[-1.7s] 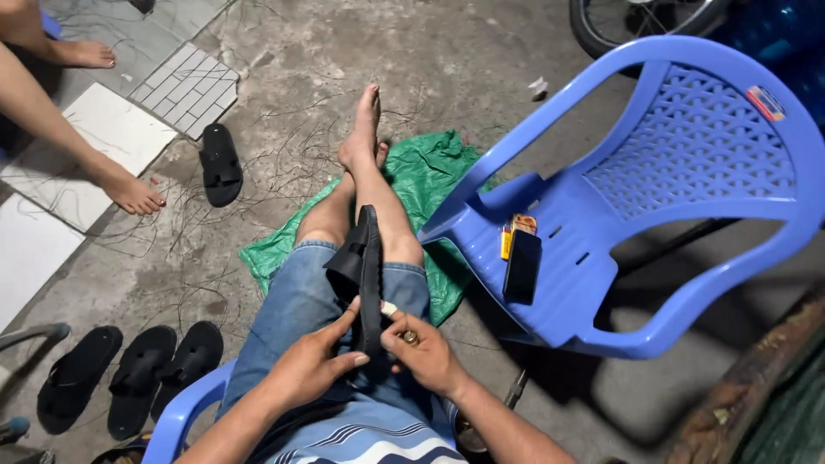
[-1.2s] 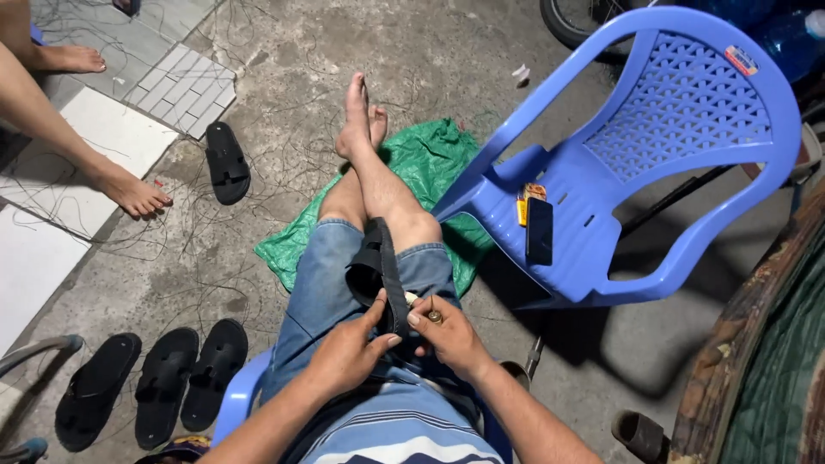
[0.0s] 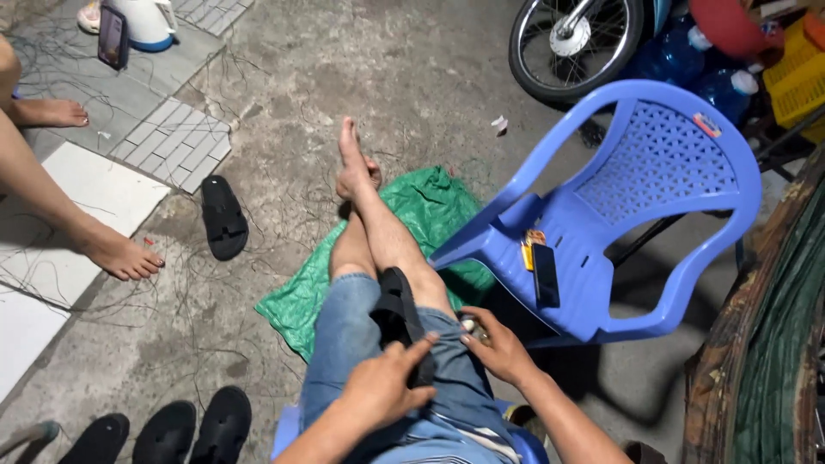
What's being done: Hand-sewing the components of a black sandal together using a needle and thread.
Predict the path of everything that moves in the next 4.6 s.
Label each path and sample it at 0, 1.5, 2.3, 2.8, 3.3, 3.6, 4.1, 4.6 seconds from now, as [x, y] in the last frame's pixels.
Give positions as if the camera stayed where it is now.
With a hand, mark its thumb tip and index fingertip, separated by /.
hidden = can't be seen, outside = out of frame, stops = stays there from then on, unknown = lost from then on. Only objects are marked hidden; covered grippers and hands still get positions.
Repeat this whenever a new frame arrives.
black slide sandal: [405, 322] [431, 321] [425, 312] [428, 313] [422, 310] stops
brass-handled sewing awl: [476, 330] [538, 330] [461, 330] [466, 331] [464, 347] [463, 347] [467, 348] [458, 347]
left hand: [433, 391]/[434, 333] [346, 325]/[343, 315] [421, 379]/[421, 373] unknown
right hand: [461, 334]/[457, 309] [513, 327]/[505, 316] [442, 338]/[434, 308] [451, 339]/[440, 312] [471, 358]/[456, 347] stops

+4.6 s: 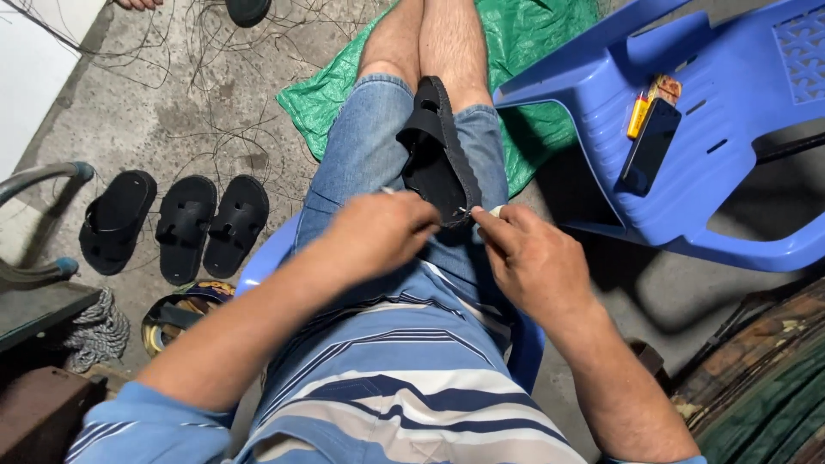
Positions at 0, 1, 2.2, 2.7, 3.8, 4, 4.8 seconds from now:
black slide sandal: [440, 151] [442, 149] [425, 148] [425, 148] [425, 148] [423, 152] [425, 144]
brass-handled sewing awl: [480, 217] [527, 240] hidden [508, 221] [480, 218] [471, 218] [463, 214]
black sewing thread: [338, 202] [487, 217] [506, 223] [462, 212] [353, 197] [322, 194] [342, 202]
left hand: [434, 228]/[435, 224] [444, 208]/[473, 194] [389, 223]/[398, 207] [367, 241]/[392, 260] [219, 144]/[232, 112] [430, 234]/[430, 196] [450, 223]/[453, 219]
right hand: [487, 237]/[473, 218] [499, 247]/[494, 211] [770, 211]/[768, 205] [479, 220]/[475, 212] [489, 232]/[470, 209] [480, 229]/[462, 213] [473, 225]/[461, 211]

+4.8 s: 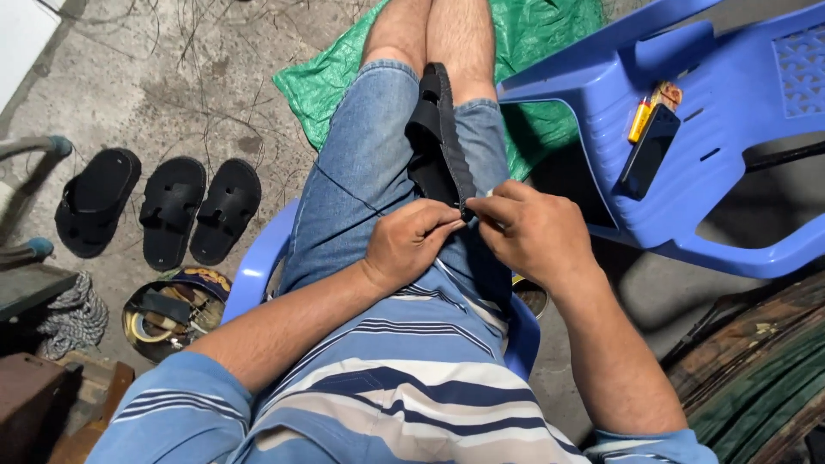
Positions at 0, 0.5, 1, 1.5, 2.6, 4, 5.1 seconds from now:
black slide sandal: [440, 138] [446, 143] [444, 143] [443, 148] [435, 154] [437, 148] [437, 145]
brass-handled sewing awl: [473, 211] [474, 240] [476, 239] [508, 252] [649, 259] [496, 242] [472, 227]
black sewing thread: [351, 193] [338, 191] [340, 209] [476, 228] [487, 232] [331, 217] [341, 193]
left hand: [461, 220]/[464, 215] [446, 239]/[449, 237] [439, 232]/[450, 203] [436, 219]/[463, 200] [416, 219]/[417, 206] [451, 253]/[458, 245] [437, 238]/[441, 191]
right hand: [482, 223]/[471, 208] [469, 249]/[464, 232] [469, 246]/[466, 225] [480, 260]/[483, 217] [710, 204]/[699, 227] [467, 246]/[461, 230] [485, 241]/[460, 225]

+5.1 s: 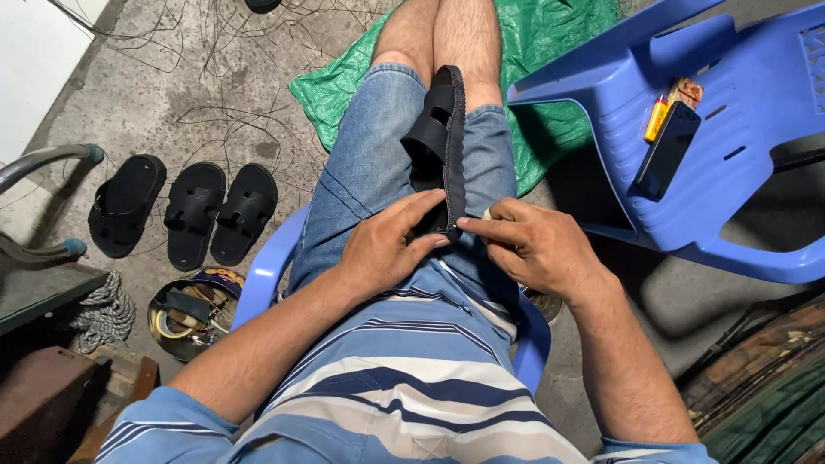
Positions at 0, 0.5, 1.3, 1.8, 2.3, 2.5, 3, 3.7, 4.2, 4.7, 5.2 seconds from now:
brass-handled sewing awl: [474, 229] [474, 231] [465, 233] [472, 248] [550, 247] [524, 263] [481, 251] [493, 245] [501, 242] [495, 250] [497, 234]
black sewing thread: [346, 196] [345, 198] [349, 201] [346, 205] [493, 228] [485, 227] [428, 249] [477, 234] [459, 239] [457, 258] [349, 231]
left hand: [440, 241]/[443, 193] [447, 239]/[451, 196] [442, 242]/[444, 234] [457, 259]/[465, 249] [452, 227]/[475, 214] [437, 229]/[462, 215] [413, 257]/[423, 198] [408, 243]/[413, 237] [425, 250]/[431, 214] [448, 260]/[458, 231] [99, 173]/[80, 191]
right hand: [488, 243]/[462, 227] [489, 246]/[467, 228] [481, 250]/[463, 231] [467, 255]/[457, 237] [551, 268]/[522, 233] [496, 265]/[489, 230] [456, 250]/[445, 238] [531, 236]/[530, 209] [471, 246]/[469, 234] [469, 257]/[467, 252] [509, 250]/[484, 226]

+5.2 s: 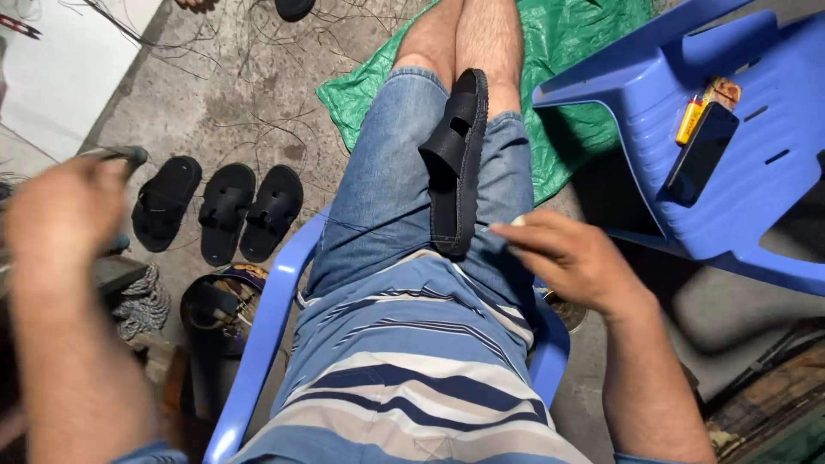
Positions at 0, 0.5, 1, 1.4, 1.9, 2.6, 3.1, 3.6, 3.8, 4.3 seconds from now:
black slide sandal: [455, 162] [455, 158] [459, 145] [456, 158] [458, 159] [459, 157] [457, 157] [458, 161] [455, 155] [452, 162]
brass-handled sewing awl: [511, 236] [482, 241] [479, 240] [469, 241] [470, 241] [469, 245] [538, 261] [515, 253] [476, 248] [609, 233]
black sewing thread: [367, 231] [350, 224] [352, 222] [348, 228] [353, 224] [356, 219] [501, 231] [453, 245] [441, 245] [501, 236]
left hand: [140, 171]/[123, 188] [455, 250]/[461, 193] [464, 250]/[474, 198] [439, 255]/[442, 248] [446, 256]/[450, 249] [444, 245]/[448, 229] [453, 233]/[477, 220] [428, 266]/[444, 217] [431, 247]/[439, 220] [417, 255]/[424, 251]
right hand: [523, 252]/[497, 228] [500, 252]/[475, 237] [482, 257]/[471, 239] [484, 263]/[468, 241] [483, 260]/[469, 242] [477, 262]/[467, 243] [543, 276]/[526, 239] [485, 255]/[475, 248] [457, 242]/[454, 230] [593, 224]/[606, 201]

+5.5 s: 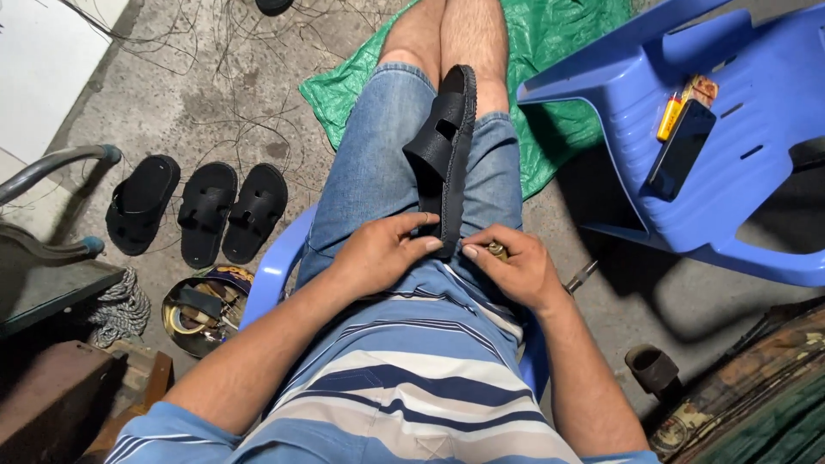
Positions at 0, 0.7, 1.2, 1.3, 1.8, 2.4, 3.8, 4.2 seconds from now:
black slide sandal: [442, 157] [459, 161] [450, 168] [450, 168] [448, 170] [452, 159] stops
brass-handled sewing awl: [494, 249] [480, 253] [530, 208] [517, 216] [466, 251] [467, 246] [471, 252] [508, 261]
black sewing thread: [459, 245] hidden hidden hidden [326, 219] [340, 215] [339, 227] [483, 232]
left hand: [438, 247]/[436, 220] [449, 257]/[442, 199] [414, 243]/[425, 239] [243, 169]/[268, 161] [413, 258]/[424, 213] [443, 257]/[448, 205] [445, 249]/[455, 240] [438, 240]/[462, 226]
right hand: [466, 251]/[462, 240] [455, 252]/[462, 234] [504, 206]/[503, 177] [564, 193]/[556, 166] [482, 266]/[460, 247] [481, 260]/[459, 242] [466, 260]/[455, 242] [521, 273]/[500, 246]

